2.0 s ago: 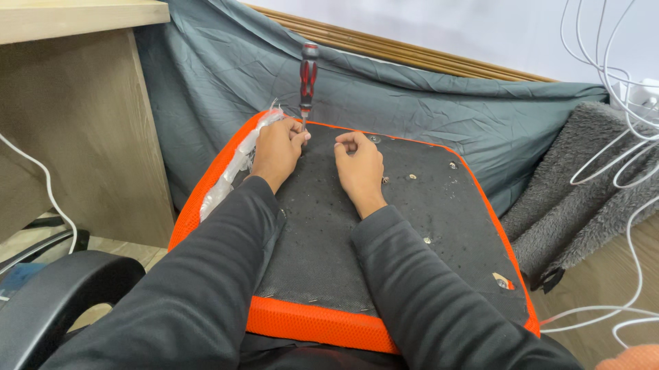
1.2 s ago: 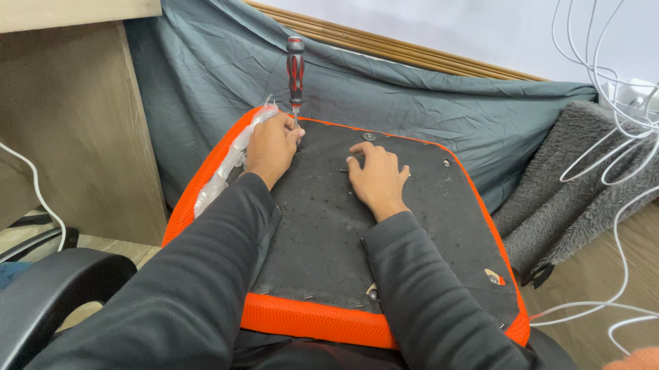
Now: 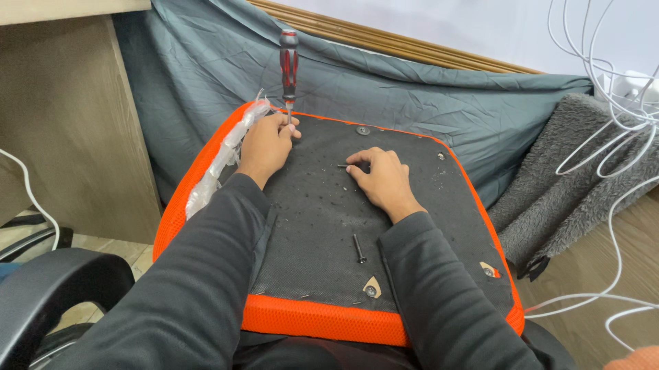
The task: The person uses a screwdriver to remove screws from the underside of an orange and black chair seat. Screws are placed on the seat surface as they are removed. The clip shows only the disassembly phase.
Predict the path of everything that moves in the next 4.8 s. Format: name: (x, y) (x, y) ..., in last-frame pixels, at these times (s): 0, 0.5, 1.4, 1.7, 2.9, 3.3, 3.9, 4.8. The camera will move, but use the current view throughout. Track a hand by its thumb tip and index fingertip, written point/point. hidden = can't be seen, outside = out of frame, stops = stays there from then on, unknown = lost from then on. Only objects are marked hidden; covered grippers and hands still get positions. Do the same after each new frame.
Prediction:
red and black screwdriver: (289, 78) (296, 81) (286, 79) (278, 80) (284, 79) (280, 82) (283, 84) (270, 83)
left hand: (292, 127)/(295, 123) (297, 129)/(293, 131) (296, 130)/(288, 128) (286, 121)/(287, 120) (293, 115)/(280, 89) (280, 92)/(284, 91) (293, 99)/(285, 98) (280, 98)/(282, 94)

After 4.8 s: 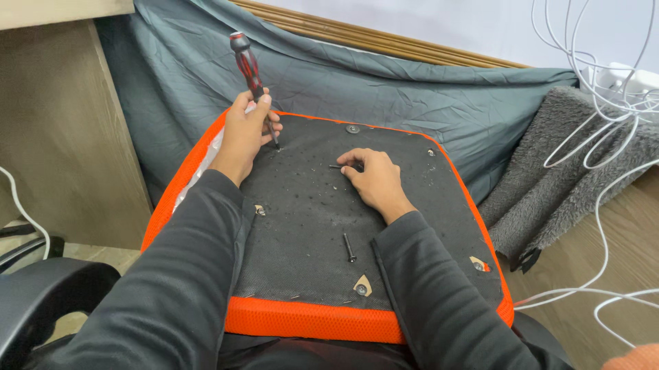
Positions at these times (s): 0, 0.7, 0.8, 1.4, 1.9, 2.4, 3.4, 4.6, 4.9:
red and black screwdriver: (255, 84) (252, 83) (259, 83) (264, 82) (269, 82) (278, 84) (290, 85) (284, 84) (282, 84)
left hand: (266, 99)/(269, 95) (255, 93)/(268, 89) (266, 94)/(273, 91) (264, 95)/(276, 90) (277, 111)/(270, 89) (282, 123)/(285, 121) (283, 135)/(284, 129) stops

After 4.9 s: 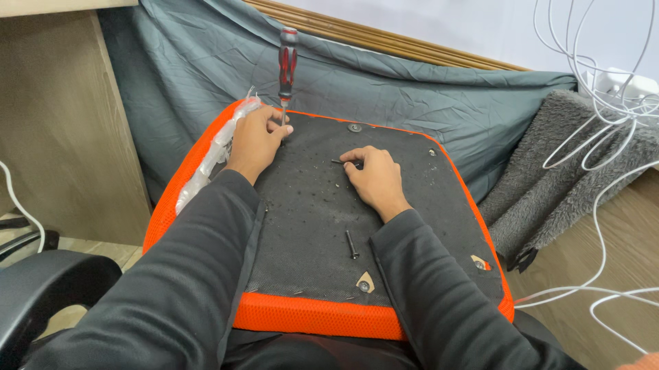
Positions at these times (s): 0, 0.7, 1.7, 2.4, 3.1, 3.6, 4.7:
red and black screwdriver: (286, 78) (290, 79) (282, 77) (289, 78) (287, 76) (298, 81) (362, 106)
black screw: (338, 161) (338, 162) (339, 160) (338, 160) (338, 161) (349, 154) (398, 164)
left hand: (288, 130)/(283, 123) (289, 125)/(287, 120) (284, 125)/(286, 124) (286, 126)/(288, 124) (285, 127)/(282, 121) (291, 127)/(286, 124) (350, 134)/(347, 140)
right hand: (347, 166)/(344, 160) (347, 165)/(344, 160) (346, 165)/(344, 160) (344, 165)/(344, 159) (346, 165)/(343, 160) (355, 154)/(354, 146) (406, 155)/(409, 148)

